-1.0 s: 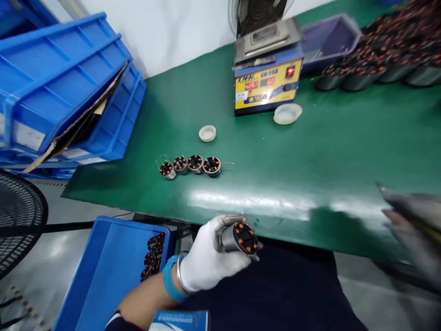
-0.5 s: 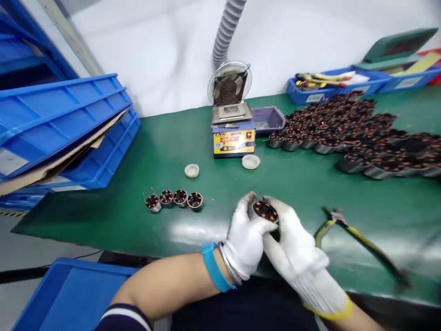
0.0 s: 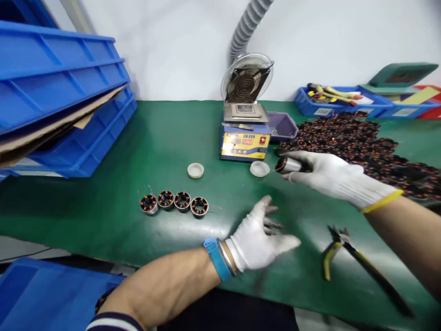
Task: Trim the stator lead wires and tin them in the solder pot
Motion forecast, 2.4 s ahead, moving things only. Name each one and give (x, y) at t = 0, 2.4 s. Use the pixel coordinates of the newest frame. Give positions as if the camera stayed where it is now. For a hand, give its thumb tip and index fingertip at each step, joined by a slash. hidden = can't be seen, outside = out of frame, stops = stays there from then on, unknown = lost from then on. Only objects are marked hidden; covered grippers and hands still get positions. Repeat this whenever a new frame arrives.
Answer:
left hand: (310, 251)/(271, 197) (209, 230)/(195, 207)

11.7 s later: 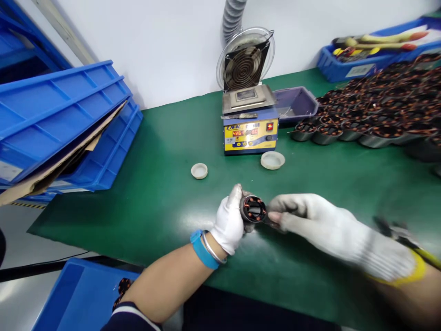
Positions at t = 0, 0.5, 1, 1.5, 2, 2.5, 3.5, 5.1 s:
copper-wound stator: (253, 210) (255, 211) (258, 212) (254, 207) (255, 199) (278, 209) (289, 202) (264, 55)

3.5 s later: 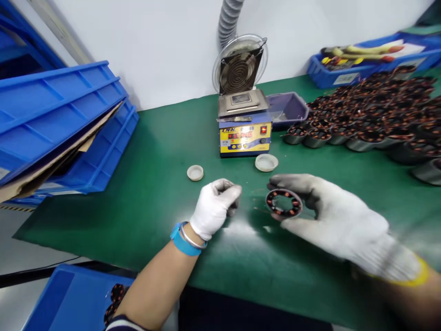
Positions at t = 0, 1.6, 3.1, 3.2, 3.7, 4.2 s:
copper-wound stator: (283, 203) (259, 61) (240, 164) (228, 171) (221, 177) (221, 177)
left hand: (247, 185)/(234, 198) (261, 205)/(256, 192) (288, 245)/(277, 220) (291, 256)/(280, 226) (279, 238)/(273, 219) (249, 192)/(260, 199)
right hand: (280, 210)/(273, 182) (249, 63)/(258, 56) (235, 177)/(235, 156) (224, 186)/(222, 166) (309, 138)/(315, 138) (263, 209)/(261, 189)

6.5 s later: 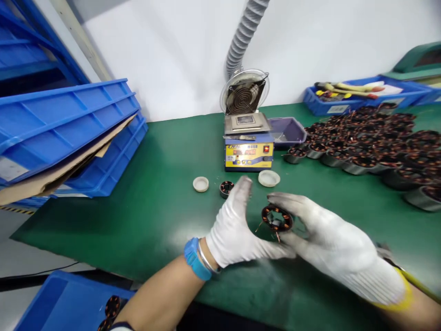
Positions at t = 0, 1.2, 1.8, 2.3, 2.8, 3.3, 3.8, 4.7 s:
copper-wound stator: (277, 219) (300, 185) (284, 163) (283, 146) (246, 101) (250, 104) (245, 133) (236, 199)
left hand: (294, 250)/(257, 190) (273, 221)/(265, 224) (285, 238)/(280, 229) (285, 239)/(281, 232) (290, 238)/(281, 228) (287, 244)/(279, 227) (298, 257)/(283, 228) (277, 219)/(275, 214)
right hand: (279, 218)/(267, 203) (292, 192)/(295, 173) (280, 171)/(279, 155) (281, 136)/(281, 132) (238, 97)/(260, 105) (238, 109)/(258, 104) unknown

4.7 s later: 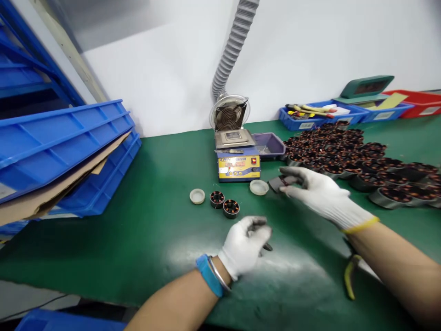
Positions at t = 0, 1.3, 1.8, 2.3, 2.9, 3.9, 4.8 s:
copper-wound stator: (280, 184) (285, 244) (279, 246) (284, 224) (290, 206) hidden (238, 121)
left hand: (271, 226)/(269, 221) (247, 209)/(260, 229) (276, 226)/(281, 242) (276, 231)/(260, 239) (256, 213)/(254, 228) (279, 238)/(273, 239) (282, 257)/(266, 224)

